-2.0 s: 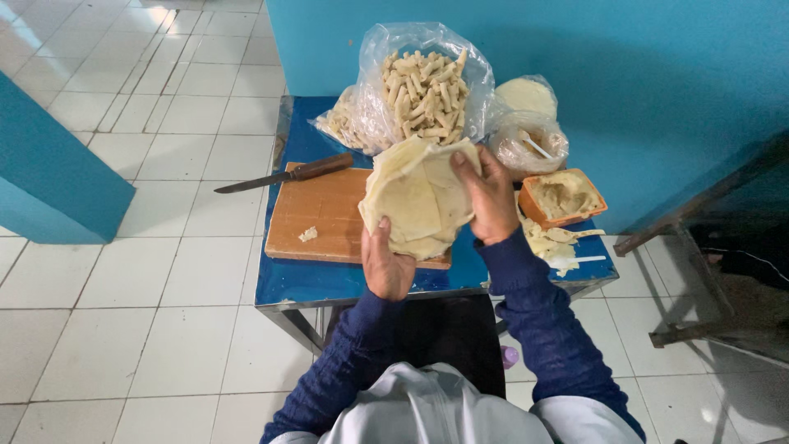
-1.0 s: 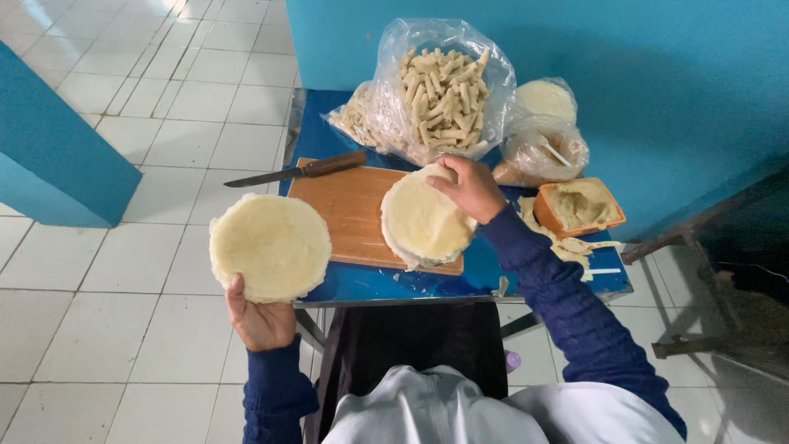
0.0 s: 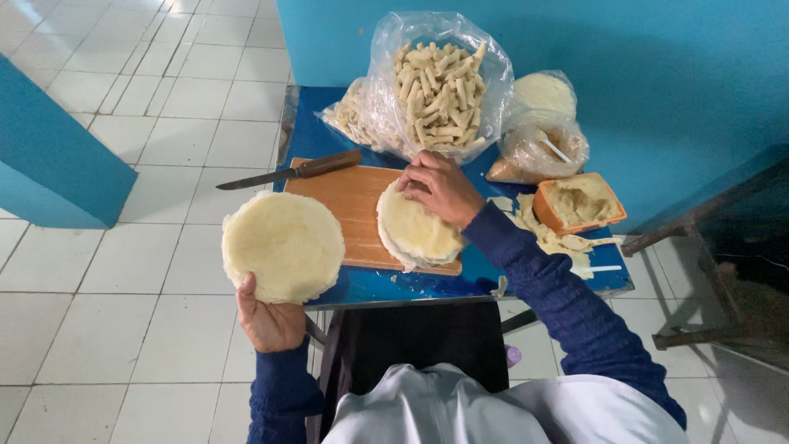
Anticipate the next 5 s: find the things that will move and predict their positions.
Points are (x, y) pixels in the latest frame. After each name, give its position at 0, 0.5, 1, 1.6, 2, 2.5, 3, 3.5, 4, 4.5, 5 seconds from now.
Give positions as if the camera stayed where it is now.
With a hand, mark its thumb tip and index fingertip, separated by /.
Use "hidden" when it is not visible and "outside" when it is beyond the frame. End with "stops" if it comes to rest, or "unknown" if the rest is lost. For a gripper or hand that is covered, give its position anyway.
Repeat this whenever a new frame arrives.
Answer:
stack of round pastry wrappers: (284, 247) (336, 209) (392, 181) (396, 193) (379, 210) (290, 241) (286, 247) (290, 247) (369, 205) (446, 189) (443, 180)
thin round pastry wrapper: (420, 221) (442, 213) (442, 213) (442, 213) hidden hidden hidden hidden hidden hidden hidden
thin round pastry wrapper: hidden hidden hidden (409, 183) (442, 174) (439, 203) (423, 215) (424, 221) stops
left hand: (247, 277)/(253, 244) (291, 234)/(302, 200) (361, 208)/(370, 169) (384, 205)/(392, 181) (329, 217)/(346, 186) (240, 261)/(256, 228) (237, 268)/(250, 235) (241, 267)/(256, 235) (312, 221)/(335, 189) (392, 199)/(422, 174) (405, 201)/(434, 178)
right hand: (403, 197)/(402, 186) (407, 224)/(400, 183) (392, 213)/(398, 198) (395, 196)/(412, 175) (453, 143)/(452, 139) (430, 169)/(431, 169) (425, 173)/(430, 170) (433, 203)/(425, 170) (426, 213)/(426, 169) (463, 178)/(484, 128) (443, 217)/(447, 211)

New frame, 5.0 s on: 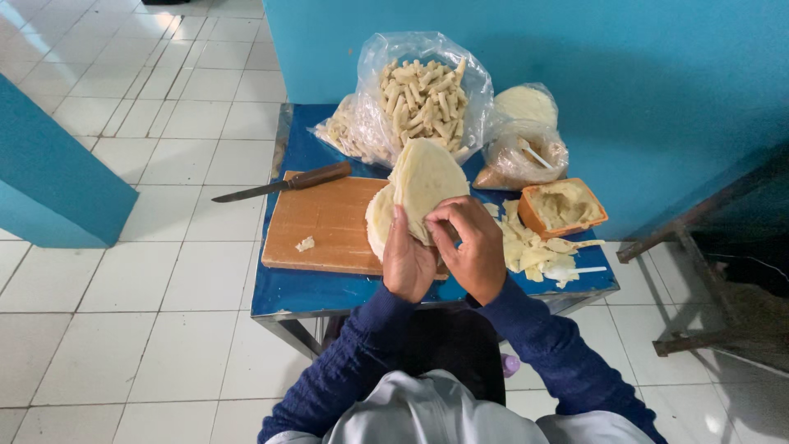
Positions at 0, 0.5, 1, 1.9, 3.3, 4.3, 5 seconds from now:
stack of round pastry wrappers: (429, 187) (430, 194) (430, 201) (290, 240) (280, 256) (311, 230) (404, 183)
thin round pastry wrapper: hidden (438, 182) (442, 170) (455, 190) (409, 220) stops
left hand: (393, 209)/(421, 187) (418, 212)/(420, 186) (411, 209)/(419, 185) (242, 254)/(253, 223) (236, 272)/(247, 243) (260, 248)/(281, 217) (352, 209)/(394, 178)
right hand: (430, 223)/(433, 217) (447, 209)/(451, 207) (440, 186)/(450, 177) (448, 164)/(447, 157) (431, 256)/(427, 249) (389, 222)/(384, 192) (405, 221)/(410, 205)

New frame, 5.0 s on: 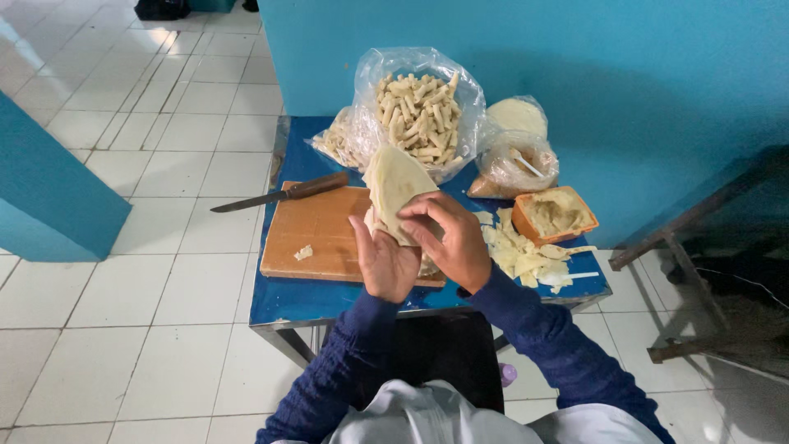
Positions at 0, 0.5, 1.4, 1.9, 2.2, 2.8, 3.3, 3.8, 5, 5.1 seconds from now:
stack of round pastry wrappers: (401, 191) (408, 199) (405, 205) (406, 208) (402, 219) (407, 212) (402, 217) (398, 214) stops
left hand: (350, 217)/(391, 187) (401, 227)/(397, 193) (385, 227)/(394, 202) (395, 239)/(395, 210) (391, 236)/(391, 207) (392, 239)/(393, 205) (392, 243)/(384, 205) (387, 243)/(384, 212) (378, 222)/(385, 215) (376, 222)/(383, 216)
right hand: (402, 228)/(407, 213) (413, 221)/(412, 218) (401, 236)/(406, 229) (409, 235)/(409, 232) (422, 217)/(420, 219) (409, 230)/(408, 229) (420, 221)/(418, 223) (393, 230)/(409, 208) (401, 218)/(417, 207) (411, 211)/(423, 203)

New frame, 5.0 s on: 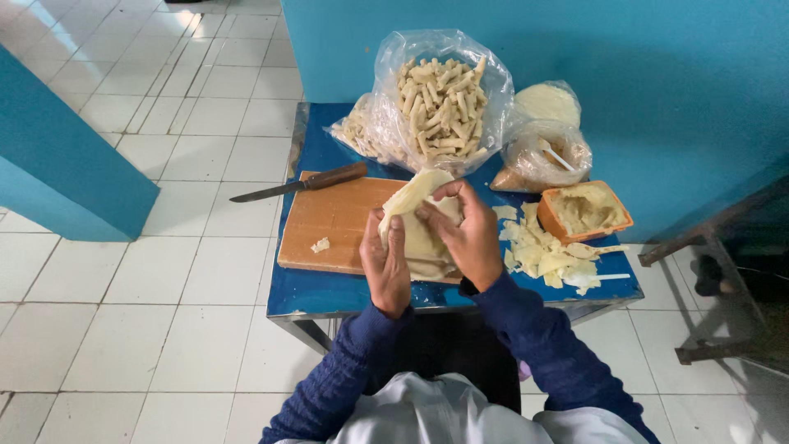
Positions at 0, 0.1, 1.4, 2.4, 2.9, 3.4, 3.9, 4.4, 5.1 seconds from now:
stack of round pastry wrappers: (411, 207) (412, 205) (288, 231) (295, 234) (308, 228) (334, 208) (400, 181) (410, 201) (360, 236)
thin round pastry wrapper: (429, 195) (432, 191) (454, 202) (432, 226) (430, 225) (436, 230) stops
left hand: (395, 217)/(403, 209) (393, 216)/(401, 211) (240, 249)/(242, 221) (245, 252)/(262, 221) (257, 245)/(277, 213) (281, 223)/(304, 189) (359, 198)/(391, 170) (402, 211)/(403, 185) (321, 239)/(335, 214)
right hand: (420, 212)/(437, 201) (430, 205)/(443, 197) (446, 186)/(442, 181) (465, 201)/(450, 177) (469, 252)/(468, 246) (412, 259)/(401, 216) (406, 228)/(412, 209) (442, 177)/(443, 179) (446, 134)/(456, 130)

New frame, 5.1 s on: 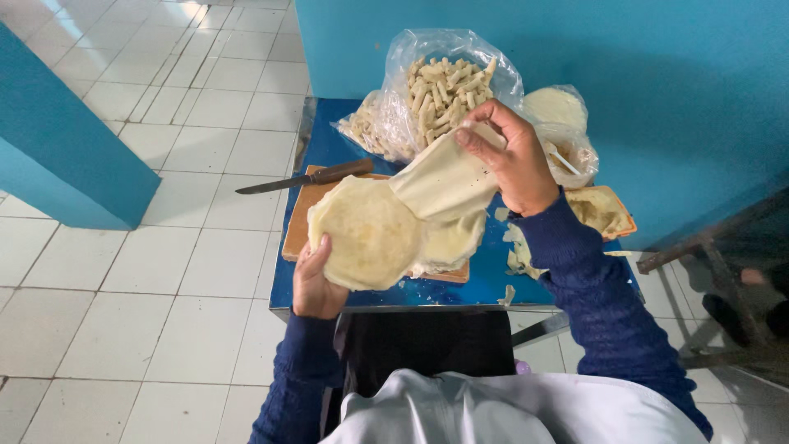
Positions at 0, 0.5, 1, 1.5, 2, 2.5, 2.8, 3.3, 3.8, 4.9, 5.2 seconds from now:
stack of round pastry wrappers: (364, 232) (307, 247) (307, 249) (309, 247) (314, 240) (365, 201) (387, 188) (401, 199) (407, 218) (298, 246) (310, 234)
thin round pastry wrapper: (449, 175) (424, 225) (434, 225) (434, 225) (434, 223) (440, 224) (440, 224) (440, 224) hidden hidden hidden
thin round pastry wrapper: hidden hidden hidden hidden hidden hidden hidden (418, 186) (439, 192) (436, 218) (442, 219)
left hand: (326, 234)/(339, 210) (268, 257)/(276, 232) (267, 260)/(276, 236) (270, 258)/(278, 232) (273, 251)/(285, 224) (319, 213)/(344, 184) (348, 204)/(378, 177) (362, 208)/(389, 180) (350, 215)/(378, 190) (243, 261)/(264, 231) (255, 247)/(280, 219)
right hand: (455, 133)/(465, 129) (422, 184)/(428, 178) (465, 220)/(451, 180) (448, 193)/(446, 182) (438, 186)/(438, 178) (424, 217)/(416, 184) (392, 240)/(397, 217) (431, 188)/(430, 192) (429, 171)/(443, 169) (441, 195)/(445, 179) (455, 193)/(447, 171)

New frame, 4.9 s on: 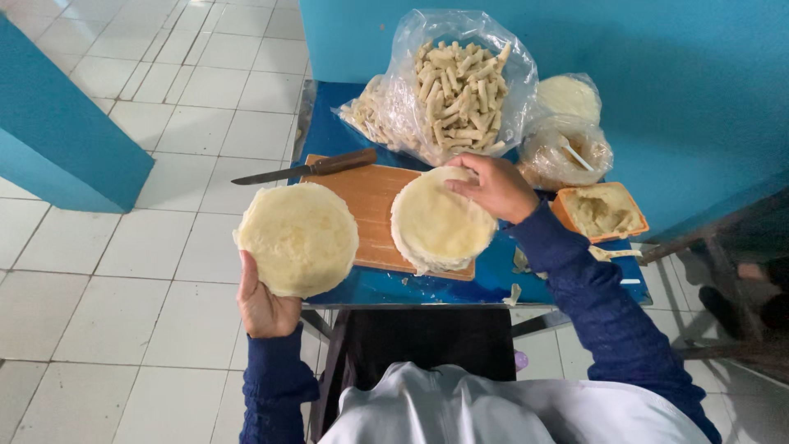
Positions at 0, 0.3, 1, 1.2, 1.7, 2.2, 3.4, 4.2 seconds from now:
stack of round pastry wrappers: (297, 239) (311, 227) (404, 181) (408, 185) (419, 183) (416, 204) (305, 225) (328, 212)
thin round pastry wrapper: hidden hidden hidden hidden hidden (433, 175) (455, 211) (439, 219)
left hand: (240, 255)/(262, 223) (254, 241)/(279, 211) (360, 198)/(393, 171) (366, 199)/(401, 172) (413, 217)/(406, 178) (391, 205)/(408, 179) (262, 239)/(273, 207) (286, 233)/(300, 197)
right hand: (447, 188)/(450, 171) (461, 187)/(453, 164) (407, 223)/(411, 211) (412, 221)/(417, 208) (428, 211)/(425, 211) (425, 193)/(434, 177) (453, 178)/(449, 179) (435, 190)/(430, 180)

